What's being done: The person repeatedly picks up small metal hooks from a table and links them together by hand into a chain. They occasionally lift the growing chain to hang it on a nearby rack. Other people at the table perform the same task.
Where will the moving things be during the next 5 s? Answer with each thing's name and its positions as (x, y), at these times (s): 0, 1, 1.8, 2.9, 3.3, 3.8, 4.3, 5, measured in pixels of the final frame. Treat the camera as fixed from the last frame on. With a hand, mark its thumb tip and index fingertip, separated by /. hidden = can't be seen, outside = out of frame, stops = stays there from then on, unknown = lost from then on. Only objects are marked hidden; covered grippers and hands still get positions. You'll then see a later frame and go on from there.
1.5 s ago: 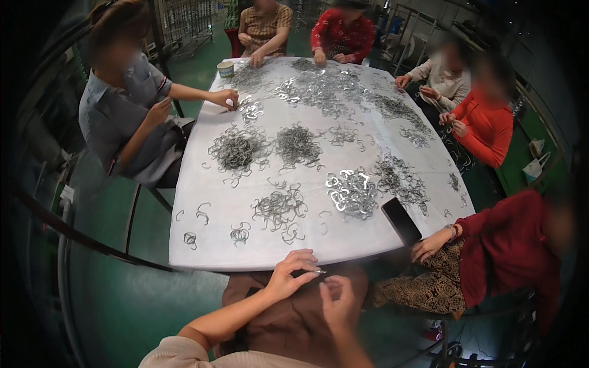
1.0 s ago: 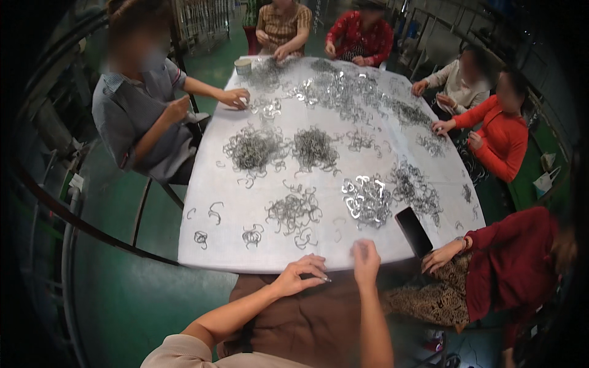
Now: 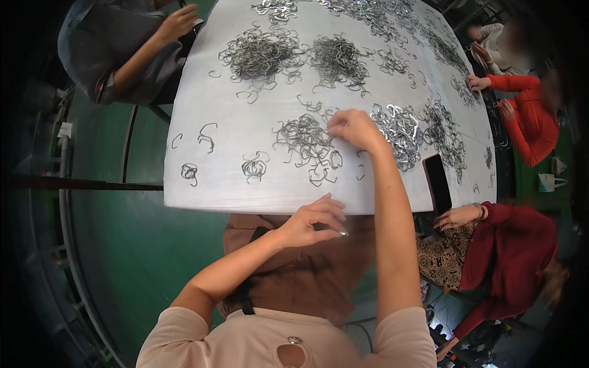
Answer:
chain of linked metal hooks: (341, 234) (331, 227) (343, 226) (360, 225) (359, 228) (360, 221) (347, 224) (353, 224)
thin wire hook: (329, 129) (360, 149) (364, 236) hidden hidden hidden hidden hidden
shiny flat metal hook: hidden hidden hidden (366, 112) (354, 146) (362, 218) hidden hidden
left hand: (335, 237)/(338, 232) (336, 232)/(339, 229) (342, 231)/(346, 224) (357, 111)/(367, 106) (352, 143)/(349, 136) (357, 226)/(357, 222) (346, 229)/(349, 224) (350, 229)/(351, 223)
right hand: (332, 130)/(330, 126) (360, 151)/(357, 150) (365, 241)/(365, 237) (363, 237)/(363, 235) (363, 237)/(364, 234) (353, 229)/(356, 227) (364, 162)/(364, 158) (330, 119)/(332, 118)

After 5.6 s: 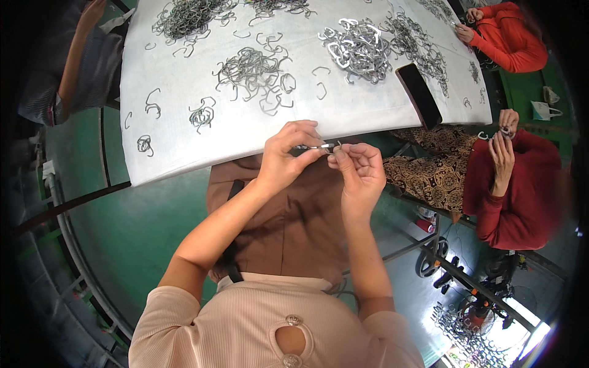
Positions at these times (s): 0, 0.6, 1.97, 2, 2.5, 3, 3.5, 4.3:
chain of linked metal hooks: (316, 147) (333, 146) (330, 156) (330, 158) (330, 158) (320, 158) (314, 162) (319, 165)
shiny flat metal hook: hidden hidden hidden hidden (313, 21) (332, 127) (331, 160) hidden
left hand: (320, 152)/(316, 146) (318, 44)/(323, 33) (314, 38)/(298, 37) (317, 41)/(300, 39) (314, 31)/(312, 27) (326, 129)/(326, 121) (327, 165)/(331, 153) (316, 170)/(319, 164)
right hand: (339, 152)/(350, 146) (350, 156)/(362, 158) (336, 166)/(347, 166) (336, 167)/(347, 167) (337, 167)/(347, 167) (332, 165)/(343, 165) (329, 165)/(340, 165) (291, 51)/(295, 49)

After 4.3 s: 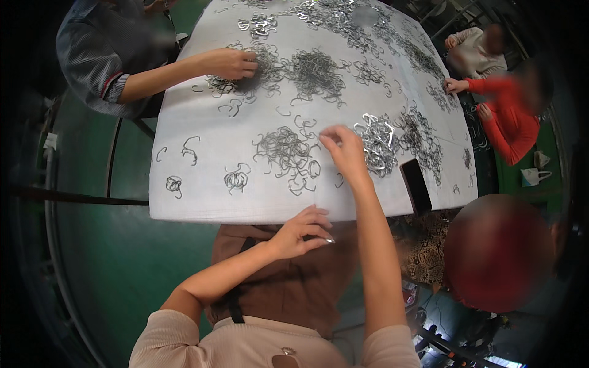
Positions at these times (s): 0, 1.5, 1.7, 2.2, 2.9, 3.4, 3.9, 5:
chain of linked metal hooks: (327, 240) (338, 238) (342, 236) (337, 231) (344, 239) (330, 232) (332, 233) (333, 226)
thin wire hook: (320, 139) (350, 240) hidden hidden hidden hidden hidden hidden
shiny flat metal hook: hidden hidden hidden (340, 133) (349, 238) hidden hidden hidden
thin wire hook: hidden hidden hidden hidden hidden hidden (295, 105) (347, 233)
left hand: (324, 244)/(328, 240) (333, 240)/(341, 230) (335, 172)/(343, 163) (333, 134)/(335, 131) (341, 243)/(344, 236) (327, 237)/(329, 230) (327, 236)/(328, 229) (327, 230)/(329, 223)
right hand: (324, 139)/(326, 137) (350, 245)/(362, 245) (353, 245)/(365, 246) (349, 240)/(359, 240) (341, 244)/(352, 242) (372, 200)/(376, 196) (301, 103)/(301, 100) (350, 236)/(350, 234)

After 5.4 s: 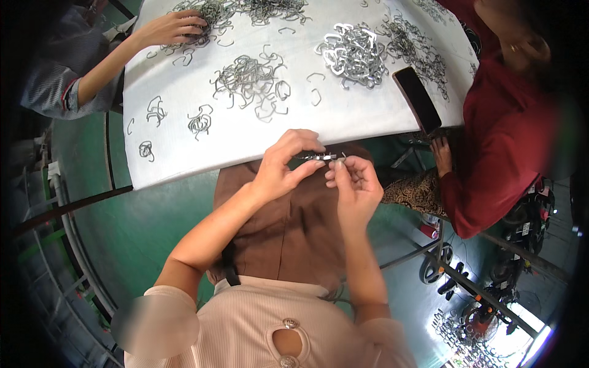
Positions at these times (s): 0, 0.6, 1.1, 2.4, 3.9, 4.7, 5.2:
chain of linked metal hooks: (317, 157) (325, 155) (322, 157) (308, 166) (312, 169) (320, 163) (321, 157)
thin wire hook: hidden hidden hidden hidden (313, 46) (331, 164) hidden
left hand: (314, 155)/(316, 143) (309, 48)/(314, 41) (302, 59)/(316, 44) (306, 170)/(309, 165) (307, 174)/(310, 167) (310, 164)/(314, 154) (329, 40)/(331, 36)
right hand: (337, 164)/(340, 162) (336, 165)/(340, 164) (334, 166)/(335, 165) (297, 63)/(292, 58) (318, 49)/(318, 47) (330, 170)/(331, 169) (332, 170)/(333, 167)

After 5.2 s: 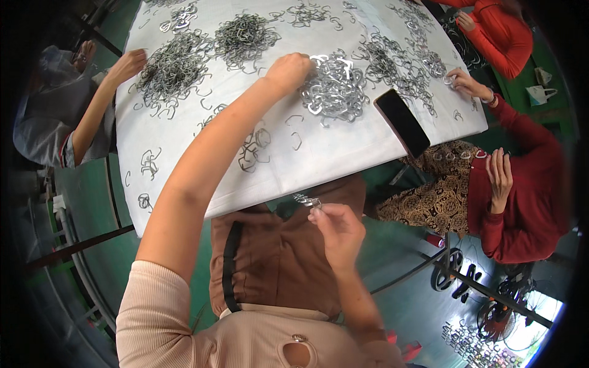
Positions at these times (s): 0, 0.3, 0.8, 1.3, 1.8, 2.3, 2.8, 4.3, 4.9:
shiny flat metal hook: hidden (300, 71) (282, 69) (318, 197) hidden hidden hidden hidden hidden
thin wire hook: hidden hidden hidden hidden hidden (281, 74) (326, 150) hidden hidden
shiny flat metal hook: hidden hidden hidden hidden hidden hidden hidden (293, 93) (311, 179)
left hand: (307, 73)/(309, 69) (292, 67)/(291, 66) (285, 79)/(284, 75) (309, 201)/(308, 196) (300, 212)/(300, 206) (302, 211)/(303, 206) (298, 203)/(297, 197) (283, 93)/(283, 91) (302, 183)/(303, 177)
right hand: (318, 212)/(319, 210) (319, 208)/(320, 206) (317, 214)/(318, 210) (314, 211)/(317, 209) (316, 130)/(317, 124) (287, 76)/(287, 71) (328, 155)/(321, 148) (320, 209)/(321, 206) (315, 204)/(317, 201)

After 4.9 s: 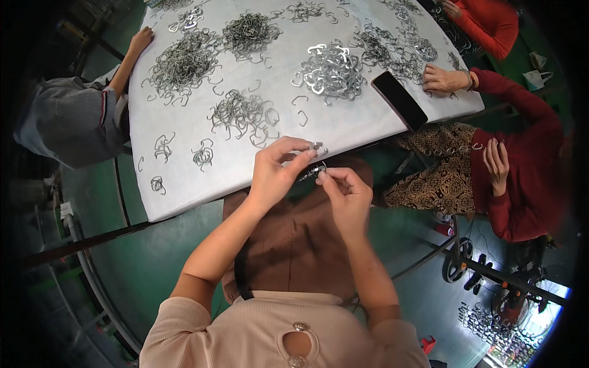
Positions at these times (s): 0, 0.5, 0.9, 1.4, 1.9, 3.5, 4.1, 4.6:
chain of linked metal hooks: (311, 172) (306, 175) (312, 176) (314, 173) (310, 174) (315, 169) (308, 187) (307, 195)
thin wire hook: hidden hidden (227, 89) (284, 105) (321, 173) hidden hidden hidden
left hand: (309, 152)/(310, 148) (306, 181)/(309, 171) (308, 182)/(310, 175) (309, 180)/(311, 173) (306, 180)/(308, 172) (308, 162)/(308, 157) (302, 196)/(301, 186) (299, 205)/(300, 194)
right hand: (323, 174)/(324, 171) (337, 156)/(336, 150) (233, 92)/(238, 89) (279, 103)/(282, 101) (326, 174)/(337, 169) (320, 175)/(331, 175) (298, 141)/(299, 138) (273, 131)/(274, 127)

